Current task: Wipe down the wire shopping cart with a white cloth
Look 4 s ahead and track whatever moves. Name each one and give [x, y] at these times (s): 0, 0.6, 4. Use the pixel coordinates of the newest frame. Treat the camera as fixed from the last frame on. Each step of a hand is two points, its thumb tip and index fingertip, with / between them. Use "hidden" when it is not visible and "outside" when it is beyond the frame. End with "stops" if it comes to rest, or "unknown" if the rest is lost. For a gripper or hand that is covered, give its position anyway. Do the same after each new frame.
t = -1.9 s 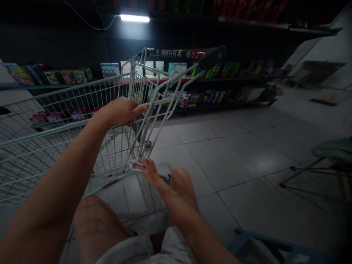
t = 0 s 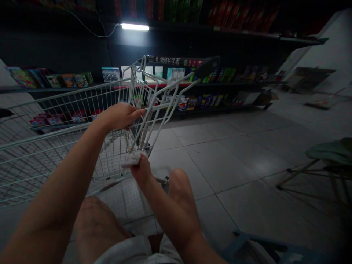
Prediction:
wire shopping cart: [105, 133] [95, 137] [98, 126]
white cloth: [132, 159] [140, 142] [180, 19]
left hand: [144, 111]/[133, 124] [138, 134]/[136, 118] [12, 40]/[39, 102]
right hand: [137, 150]/[136, 153] [146, 145]/[142, 145] [169, 63]/[166, 35]

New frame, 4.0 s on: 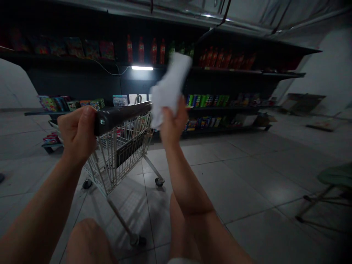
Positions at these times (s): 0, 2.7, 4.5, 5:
white cloth: [169, 89] hidden [141, 121] [149, 118]
left hand: [91, 109]/[88, 132] [109, 124]/[111, 122] [97, 129]/[103, 109] unknown

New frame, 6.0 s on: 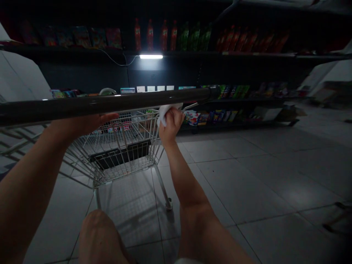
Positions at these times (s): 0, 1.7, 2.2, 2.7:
white cloth: [167, 112] [141, 151] [157, 149] [157, 141]
left hand: [118, 116]/[116, 104] [122, 114]/[117, 106] [122, 114]/[121, 108] [123, 114]/[112, 98]
right hand: [160, 120]/[157, 113] [146, 145]/[148, 144] [154, 150]/[158, 146] [164, 132]/[162, 128]

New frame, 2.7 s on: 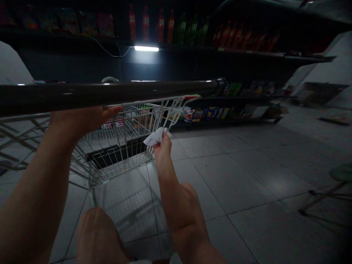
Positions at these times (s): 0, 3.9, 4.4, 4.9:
wire shopping cart: [113, 141] [112, 152] [116, 149] [120, 147]
white cloth: [156, 137] [125, 134] [135, 103] [155, 101]
left hand: [122, 108]/[109, 90] [36, 175]/[103, 121] unknown
right hand: [164, 128]/[161, 124] [108, 153]/[111, 146] [125, 99]/[119, 97] [158, 98]/[156, 98]

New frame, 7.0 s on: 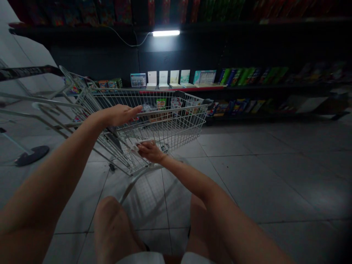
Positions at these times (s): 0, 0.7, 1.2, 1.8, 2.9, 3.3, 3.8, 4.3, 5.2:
wire shopping cart: [137, 125] [137, 126] [135, 129] [133, 132] [124, 134] [121, 136] stops
white cloth: [139, 147] [145, 158] [148, 145] [158, 164] [156, 112] [189, 113] [144, 154] [144, 160] [144, 170]
left hand: [141, 107]/[134, 122] [141, 112]/[135, 123] [135, 117]/[130, 126] [127, 121]/[122, 130] [116, 127]/[106, 130] [120, 127]/[113, 131] [123, 128]/[113, 136] [126, 127]/[116, 134] [127, 125]/[120, 131]
right hand: [138, 149]/[133, 146] [151, 164]/[146, 161] [154, 148]/[148, 147] [161, 167]/[158, 169] [163, 121]/[158, 117] [185, 125]/[183, 115] [147, 156]/[143, 155] unknown

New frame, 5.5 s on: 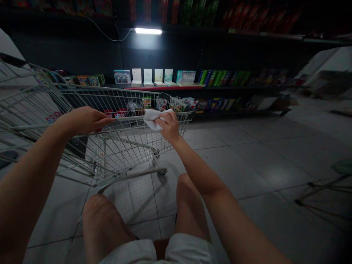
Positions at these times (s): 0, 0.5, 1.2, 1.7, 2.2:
white cloth: [155, 118] [162, 132] [182, 122] [186, 128] [195, 126]
left hand: [113, 122]/[105, 129] [113, 121]/[107, 124] [159, 116]/[150, 121] [152, 118]/[144, 122] [143, 123]/[134, 128]
right hand: [155, 125]/[151, 125] [165, 137]/[161, 135] [176, 133]/[175, 125] [180, 139]/[178, 134] [191, 132]/[188, 126]

